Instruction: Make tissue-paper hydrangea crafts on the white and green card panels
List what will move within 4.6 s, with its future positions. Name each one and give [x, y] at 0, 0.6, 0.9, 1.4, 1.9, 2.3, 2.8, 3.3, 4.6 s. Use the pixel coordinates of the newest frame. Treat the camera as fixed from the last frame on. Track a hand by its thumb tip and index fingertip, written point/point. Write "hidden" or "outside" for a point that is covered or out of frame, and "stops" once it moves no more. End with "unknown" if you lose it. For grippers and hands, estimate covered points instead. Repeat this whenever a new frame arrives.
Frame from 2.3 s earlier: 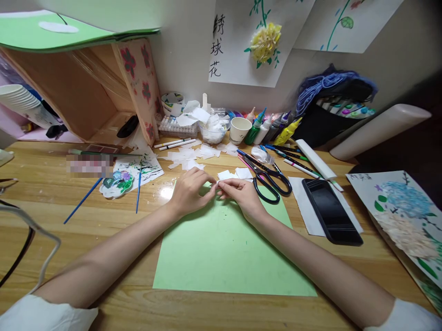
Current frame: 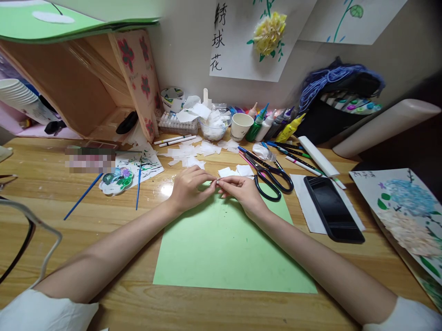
small white tissue square: [217, 181] [217, 181] [217, 182] [218, 181] [218, 182] [215, 182] [217, 172] [208, 159] hidden
thin white tissue layer: hidden hidden hidden hidden hidden [209, 177] [188, 160] [193, 165] hidden
left hand: [215, 184]/[217, 182] [215, 184]/[217, 182] [215, 183]/[218, 181] [215, 183]/[217, 181] [217, 184]/[217, 183] [205, 170]/[203, 174] [180, 156]/[182, 161] [189, 158]/[190, 165] [210, 175]/[206, 175]
right hand: [218, 182]/[217, 183] [217, 183]/[216, 183] [217, 183]/[217, 183] [217, 183]/[217, 184] [218, 183]/[218, 183] [220, 183]/[224, 186] [218, 168]/[219, 172] [208, 157]/[205, 156] [215, 175]/[215, 177]

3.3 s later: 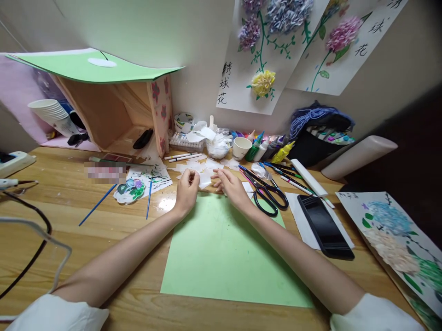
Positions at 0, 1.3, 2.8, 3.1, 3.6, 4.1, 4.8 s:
thin white tissue layer: hidden hidden hidden hidden hidden [215, 186] [199, 179]
left hand: [198, 174]/[199, 180] [217, 189]/[213, 189] [217, 191]/[214, 194] [218, 192]/[217, 191] [217, 192]/[215, 193] [211, 187]/[210, 189] [204, 179]/[205, 176]
right hand: [215, 173]/[211, 172] [221, 189]/[220, 191] [219, 192]/[217, 191] [220, 191]/[219, 192] [220, 191]/[220, 194] [228, 187]/[229, 189] [225, 187]/[226, 191]

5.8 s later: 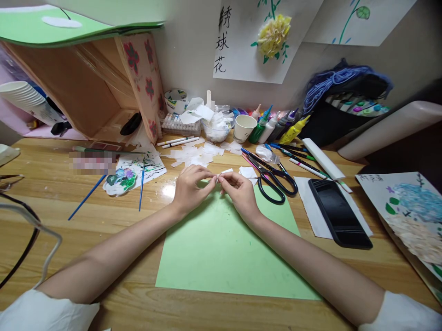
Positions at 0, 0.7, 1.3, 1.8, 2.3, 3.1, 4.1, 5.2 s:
left hand: [216, 179]/[217, 179] [217, 180]/[218, 180] [215, 178]/[215, 179] [217, 182]/[216, 180] [214, 181]/[213, 180] [215, 181]/[215, 182] [216, 181]/[214, 181] [207, 169]/[204, 174]

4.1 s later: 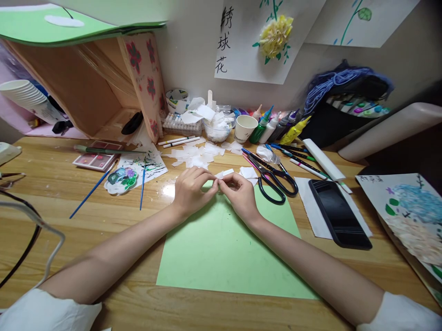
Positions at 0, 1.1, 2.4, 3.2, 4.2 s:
folded white tissue square: [228, 172] [228, 172] [227, 176] [225, 177] [219, 177]
left hand: [216, 181]/[215, 181] [208, 168]/[205, 174] [207, 168]/[210, 163] [214, 175]/[214, 177] [213, 176]/[211, 180]
right hand: [218, 181]/[220, 183] [220, 180]/[223, 185] [235, 175]/[233, 180] [233, 178]/[231, 180] [229, 178]/[226, 178]

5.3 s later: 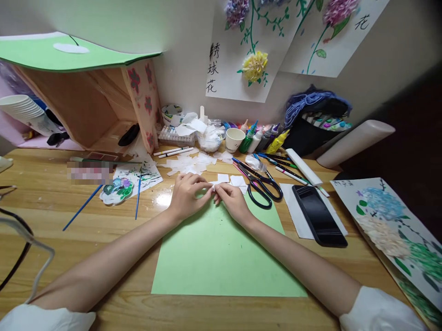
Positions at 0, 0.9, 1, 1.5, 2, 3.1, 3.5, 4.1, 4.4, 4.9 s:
left hand: [212, 189]/[214, 188] [212, 188]/[209, 192] [213, 190]/[211, 190] [211, 189]/[210, 192] [211, 189]/[209, 192] [204, 179]/[203, 181] [199, 174]/[198, 179] [210, 185]/[213, 179] [212, 188]/[216, 184] [212, 187]/[216, 184]

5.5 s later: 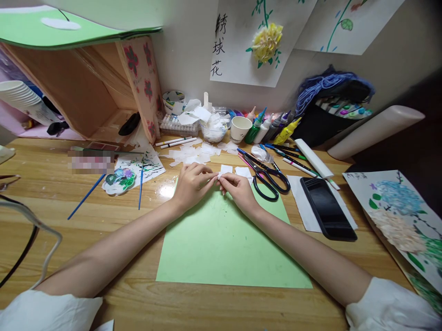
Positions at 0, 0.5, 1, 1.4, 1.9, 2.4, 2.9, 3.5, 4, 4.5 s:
thin white tissue layer: hidden hidden [208, 169] [199, 168] [195, 167] hidden hidden hidden hidden hidden
left hand: [216, 179]/[219, 176] [216, 180]/[219, 178] [205, 166]/[204, 172] [197, 162]/[198, 168] [187, 160]/[189, 165] [204, 115]/[204, 118] [213, 176]/[213, 174] [212, 185]/[217, 178] stops

